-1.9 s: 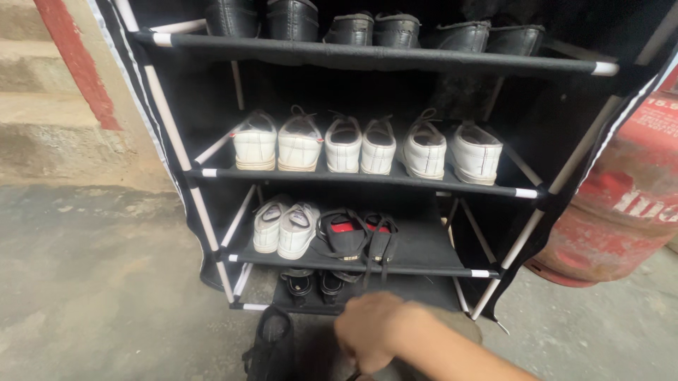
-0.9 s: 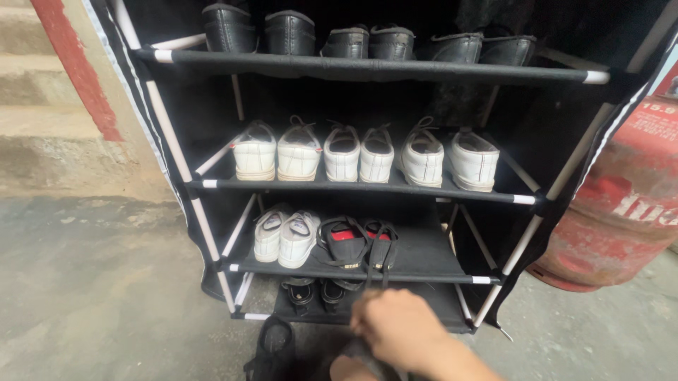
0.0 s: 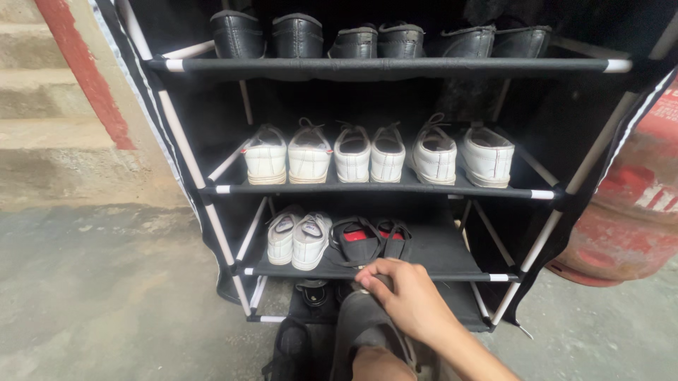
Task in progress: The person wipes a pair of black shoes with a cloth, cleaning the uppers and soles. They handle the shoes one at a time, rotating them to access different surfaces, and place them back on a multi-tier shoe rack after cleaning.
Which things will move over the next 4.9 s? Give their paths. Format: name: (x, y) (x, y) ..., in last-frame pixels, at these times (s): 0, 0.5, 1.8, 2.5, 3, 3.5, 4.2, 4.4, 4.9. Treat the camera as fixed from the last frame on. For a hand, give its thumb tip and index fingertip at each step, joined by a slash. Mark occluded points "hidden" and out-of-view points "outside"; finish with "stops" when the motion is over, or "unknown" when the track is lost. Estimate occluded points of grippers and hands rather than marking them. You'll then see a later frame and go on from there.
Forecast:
black lace-up canvas shoe: (369, 323) hidden (365, 330) (334, 307) (351, 277) (380, 277) (378, 248) (371, 272) (334, 258)
olive-brown cloth: (415, 349) outside (456, 370) (402, 305) (457, 252) (406, 272) (390, 302) (414, 275) (399, 284)
left hand: outside outside (384, 347)/(366, 340) (390, 331)/(397, 323) (353, 262)/(355, 268) (345, 245)/(387, 230) (295, 245)/(381, 241) (297, 236)/(392, 240) (372, 254)/(391, 271)
right hand: (368, 282)/(365, 279) outside (402, 316)/(395, 322) (350, 302)/(368, 237) (462, 224)/(465, 220) (424, 267)/(411, 227) (409, 309)/(349, 280) (436, 255)/(409, 205) (412, 247)/(392, 205)

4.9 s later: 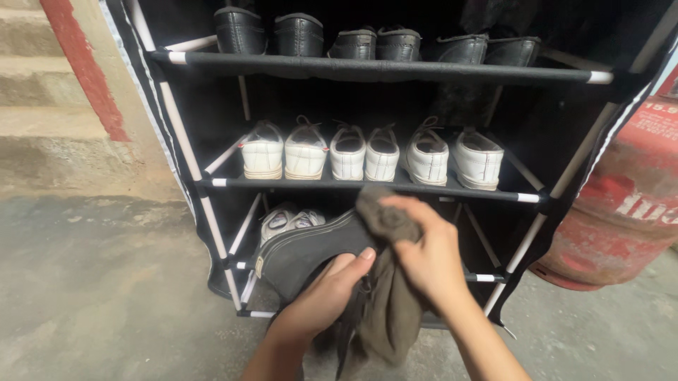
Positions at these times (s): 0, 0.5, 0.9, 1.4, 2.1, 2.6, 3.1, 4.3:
black lace-up canvas shoe: (328, 249) (337, 252) (341, 234) (329, 192) (337, 186) (373, 217) (360, 241) (372, 221)
olive-brown cloth: (390, 275) (397, 274) (412, 248) (406, 236) (414, 228) (460, 241) (443, 241) (388, 288)
left hand: (365, 246)/(382, 263) (355, 281)/(354, 278) (381, 273)/(382, 272) (383, 226)/(384, 228) (384, 216)/(388, 213) (410, 256)/(414, 259) (404, 264)/(405, 264) (315, 227)/(368, 208)
right hand: (404, 241)/(386, 200) (416, 253)/(370, 216) (425, 233)/(386, 201) (435, 210)/(378, 179) (446, 217)/(394, 182) (492, 211)/(447, 165) (468, 248)/(423, 216) (396, 293)/(387, 264)

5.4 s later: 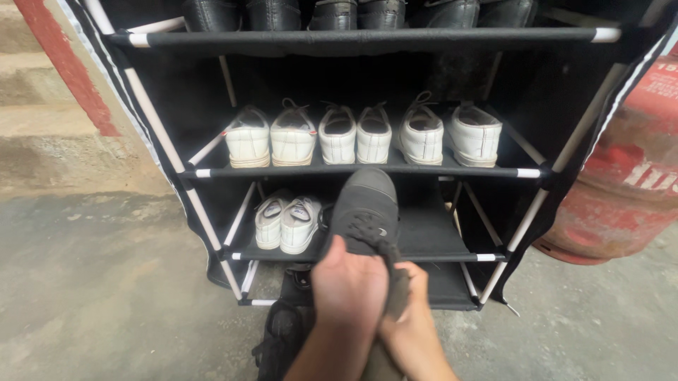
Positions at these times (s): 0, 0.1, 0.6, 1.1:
black lace-up canvas shoe: (362, 224) (379, 232) (383, 242) (370, 273)
olive-brown cloth: (394, 296) (422, 289) (410, 346) (397, 360)
left hand: (340, 236)/(366, 213) (360, 246)/(380, 223) (378, 261)/(402, 263) (361, 323)/(344, 304)
right hand: (377, 297)/(394, 263) (393, 287)/(411, 268) (411, 278)/(424, 262) (397, 287)/(412, 273)

